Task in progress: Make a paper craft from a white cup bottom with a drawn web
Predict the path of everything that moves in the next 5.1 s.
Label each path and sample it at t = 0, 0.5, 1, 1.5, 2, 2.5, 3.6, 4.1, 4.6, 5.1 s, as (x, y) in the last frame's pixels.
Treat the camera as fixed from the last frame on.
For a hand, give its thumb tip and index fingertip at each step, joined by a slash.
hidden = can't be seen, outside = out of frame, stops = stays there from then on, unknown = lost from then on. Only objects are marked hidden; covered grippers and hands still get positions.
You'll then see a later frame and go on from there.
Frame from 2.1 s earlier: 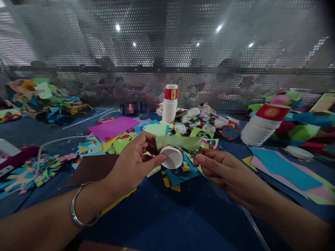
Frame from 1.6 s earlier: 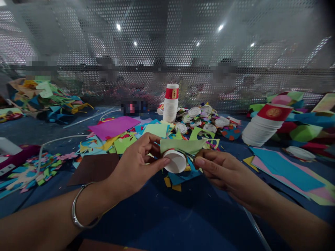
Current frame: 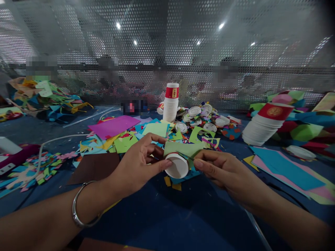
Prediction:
light green paper piece: (183, 149) (184, 145) (183, 147) (183, 148) (184, 149) (185, 151) (186, 153) (189, 152) (188, 153) (192, 151)
left hand: (175, 161)/(165, 144) (174, 162)/(166, 159) (176, 164)/(170, 161) (177, 165)/(173, 161) (174, 160)/(172, 158) (176, 161)/(175, 159) (175, 158)/(167, 154) (179, 158)/(169, 157) (179, 161)/(169, 158) (178, 160)/(171, 155)

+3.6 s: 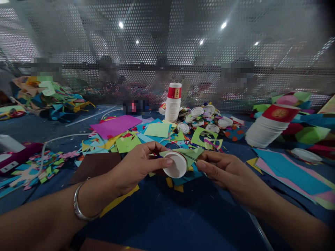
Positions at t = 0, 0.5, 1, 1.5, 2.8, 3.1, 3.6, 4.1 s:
light green paper piece: (189, 154) (192, 153) (192, 155) (196, 153) (177, 148) stops
left hand: (177, 160)/(169, 155) (182, 160)/(172, 158) (182, 163)/(172, 159) (181, 161)/(173, 156) (187, 170)/(182, 166) (184, 168)/(181, 166) (185, 174)/(179, 165) (183, 176)/(178, 168)

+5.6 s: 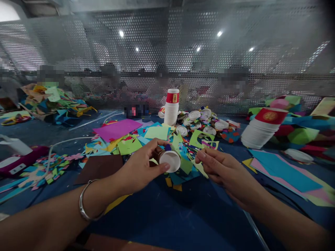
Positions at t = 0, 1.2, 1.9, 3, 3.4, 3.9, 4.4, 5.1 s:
white paper cup bottom: (170, 161) (170, 162) (170, 162) (174, 167) (176, 170) (176, 171) (175, 171) (174, 174)
small scissors: (197, 150) (187, 157) (188, 157) (189, 158) (188, 160) (187, 162) (187, 163) (186, 168)
left hand: (172, 165)/(169, 148) (170, 164)/(170, 149) (170, 163)/(169, 148) (175, 169)/(172, 152) (176, 171)/(174, 155) (175, 172)/(177, 160) (172, 172)/(176, 158) (171, 177)/(180, 146)
right hand: (197, 150)/(200, 164) (193, 159)/(197, 173) (192, 160)/(197, 173) (192, 159)/(198, 173) (190, 160)/(196, 173) (188, 163)/(193, 175) (189, 165)/(193, 177) (187, 169)/(189, 178)

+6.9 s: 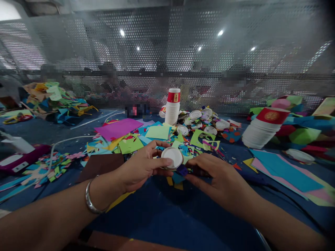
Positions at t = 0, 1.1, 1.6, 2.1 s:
white paper cup bottom: (172, 158) (173, 161) (171, 158) (175, 165)
left hand: (177, 162)/(171, 148) (179, 161)/(171, 150) (179, 159)/(170, 149) (183, 166)/(170, 159)
right hand: (188, 173)/(187, 170) (188, 177)/(188, 176) (186, 175)/(186, 172) (184, 178)/(181, 156)

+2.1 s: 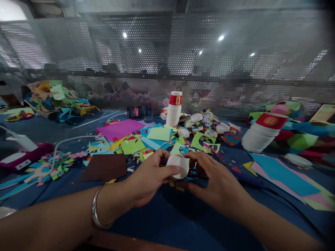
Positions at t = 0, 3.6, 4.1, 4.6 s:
white paper cup bottom: (177, 166) (173, 194) (175, 195) (180, 196)
left hand: (185, 167)/(173, 160) (177, 213)/(175, 184) (177, 219)/(179, 186) (189, 223)/(175, 186)
right hand: (185, 179)/(182, 157) (171, 214)/(183, 223) unknown

